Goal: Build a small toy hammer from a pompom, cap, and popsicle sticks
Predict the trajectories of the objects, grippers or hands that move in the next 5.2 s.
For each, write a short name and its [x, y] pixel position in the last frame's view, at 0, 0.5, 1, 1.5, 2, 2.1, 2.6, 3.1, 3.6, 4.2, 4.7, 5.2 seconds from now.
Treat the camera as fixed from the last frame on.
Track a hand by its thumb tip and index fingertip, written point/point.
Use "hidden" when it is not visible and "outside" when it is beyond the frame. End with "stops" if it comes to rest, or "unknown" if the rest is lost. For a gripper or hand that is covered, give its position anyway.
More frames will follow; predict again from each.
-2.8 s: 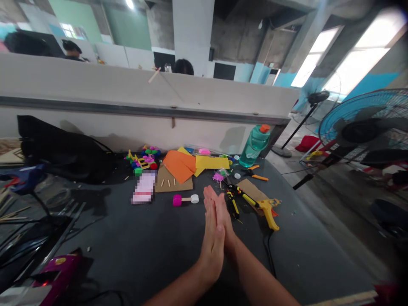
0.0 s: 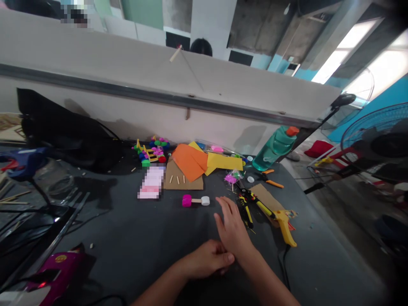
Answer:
pair of short wooden stick pieces: [181, 179] [181, 179] [181, 179] [177, 180] [195, 172] [207, 185] [211, 214] [211, 214] [202, 206] [189, 197] stops
left hand: [235, 253]/[235, 265] [192, 204]/[196, 212] [226, 242]/[223, 246] [225, 249]/[216, 252] [212, 225]/[215, 224] [206, 214]/[210, 216] [211, 216]/[211, 224] [211, 216]/[209, 224] [198, 206]/[199, 213] [188, 204]/[190, 195] [187, 204]/[190, 195] [187, 201]/[190, 194]
right hand: [220, 214]/[216, 199] [272, 277]/[267, 268] unknown

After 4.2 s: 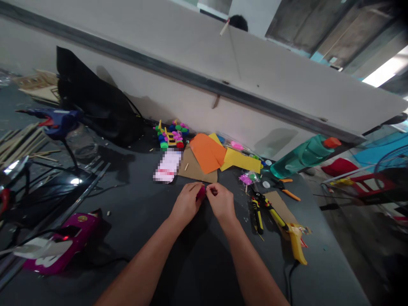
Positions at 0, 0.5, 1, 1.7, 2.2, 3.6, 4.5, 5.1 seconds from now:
pair of short wooden stick pieces: [205, 188] [205, 188] [209, 190] [215, 196] [220, 203] [224, 206] [222, 204] [227, 209]
long thin wooden stick: [246, 188] [246, 188] [246, 188] [246, 188] [247, 182] [236, 207] [232, 206] [235, 211]
left hand: [202, 195]/[206, 186] [200, 195]/[205, 186] [203, 191]/[206, 186] [213, 200]/[212, 206] [217, 206]/[216, 212] [224, 209]/[221, 219] [222, 208]/[218, 217] [228, 212]/[227, 222]
right hand: [209, 189]/[206, 190] [208, 189]/[205, 188] [215, 185]/[213, 185] [257, 186]/[252, 185] [249, 187]/[250, 187] [230, 211]/[230, 209] [236, 209]/[237, 200] [230, 209]/[231, 211]

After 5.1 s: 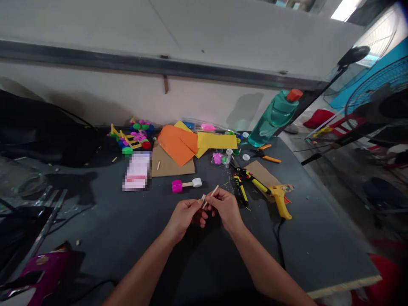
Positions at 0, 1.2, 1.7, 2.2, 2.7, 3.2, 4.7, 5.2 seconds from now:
right hand: [205, 196]/[208, 198] [218, 190]/[217, 185] [208, 193]/[206, 195] [208, 193]/[207, 193] [208, 192]/[207, 195] [203, 197]/[203, 203] stops

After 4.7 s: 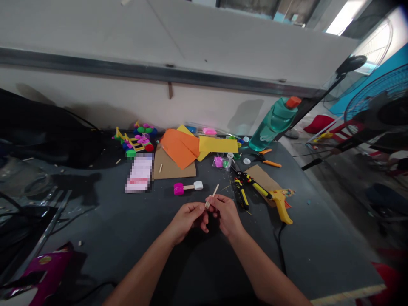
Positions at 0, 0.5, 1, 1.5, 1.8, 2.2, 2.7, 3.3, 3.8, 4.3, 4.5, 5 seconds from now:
yellow and black snips: [240, 192] [240, 192] [240, 192] [237, 184] [241, 185] [257, 207] [218, 229] [219, 226] [219, 226] [227, 223] [222, 215] [200, 202]
pair of short wooden stick pieces: [207, 205] [206, 205] [206, 202] [199, 196] [200, 197] [194, 194] [194, 195] [195, 198] [193, 195] [192, 191] [200, 205] [198, 209]
long thin wooden stick: [214, 195] [212, 194] [213, 195] [205, 190] [206, 191] [200, 188] [199, 190] [202, 193] [204, 192] [211, 189] [206, 184] [185, 182]
left hand: [208, 207]/[211, 213] [209, 208]/[209, 217] [209, 208]/[206, 218] [200, 201]/[199, 209] [199, 201]/[199, 210] [194, 197]/[192, 206] [194, 199]/[191, 209] [195, 201]/[191, 211] [193, 197]/[193, 208] [191, 196]/[190, 207] [198, 208]/[194, 217] [199, 212]/[198, 217]
right hand: [208, 198]/[208, 203] [207, 199]/[207, 205] [207, 201]/[209, 208] [232, 187]/[238, 180] [238, 193]/[252, 181] [256, 213]/[251, 204] [228, 252]/[221, 237] [229, 250]/[220, 232] [227, 250]/[219, 235] [234, 244]/[226, 228] [230, 233]/[225, 215] [215, 215]/[212, 200]

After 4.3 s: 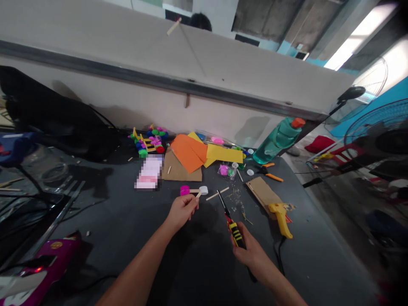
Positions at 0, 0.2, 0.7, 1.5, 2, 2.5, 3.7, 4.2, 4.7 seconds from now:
yellow and black snips: [233, 227] [227, 219] [208, 204] [209, 206] [215, 204] [228, 223] stops
pair of short wooden stick pieces: [199, 195] [205, 209] [202, 213] [201, 213] [200, 212] [198, 202] [201, 198] stops
long thin wooden stick: [217, 194] [213, 189] [192, 185] [191, 185] [198, 181] [209, 193] stops
left hand: [198, 199]/[196, 210] [203, 212]/[199, 220] [203, 216]/[201, 220] [203, 216]/[202, 220] [204, 212]/[201, 220] [199, 196]/[202, 206] [201, 201]/[197, 211] stops
right hand: [237, 249]/[230, 233] [233, 239]/[229, 221] [218, 220]/[217, 205] [219, 220]/[217, 204] [222, 220]/[220, 205] [234, 243]/[229, 232] [233, 246]/[227, 232] [233, 246]/[226, 231] [234, 248]/[229, 236]

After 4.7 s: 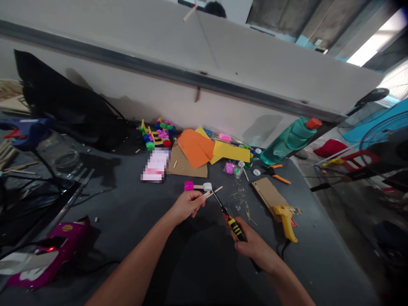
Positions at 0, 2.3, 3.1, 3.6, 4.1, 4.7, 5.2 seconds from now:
yellow and black snips: [232, 224] [227, 218] [234, 214] stops
pair of short wooden stick pieces: [207, 195] [181, 163] stops
long thin wooden stick: [214, 192] [219, 184] [230, 179] [230, 179] [231, 182] [233, 185] [232, 185]
left hand: [206, 197]/[202, 207] [213, 187]/[212, 194] [224, 182]/[224, 187] [222, 182]/[225, 185] unknown
right hand: [238, 246]/[233, 234] [230, 243]/[224, 225] [232, 235]/[230, 219] [232, 232]/[228, 217] [232, 231]/[226, 215] [230, 234]/[228, 217] [229, 234]/[228, 217]

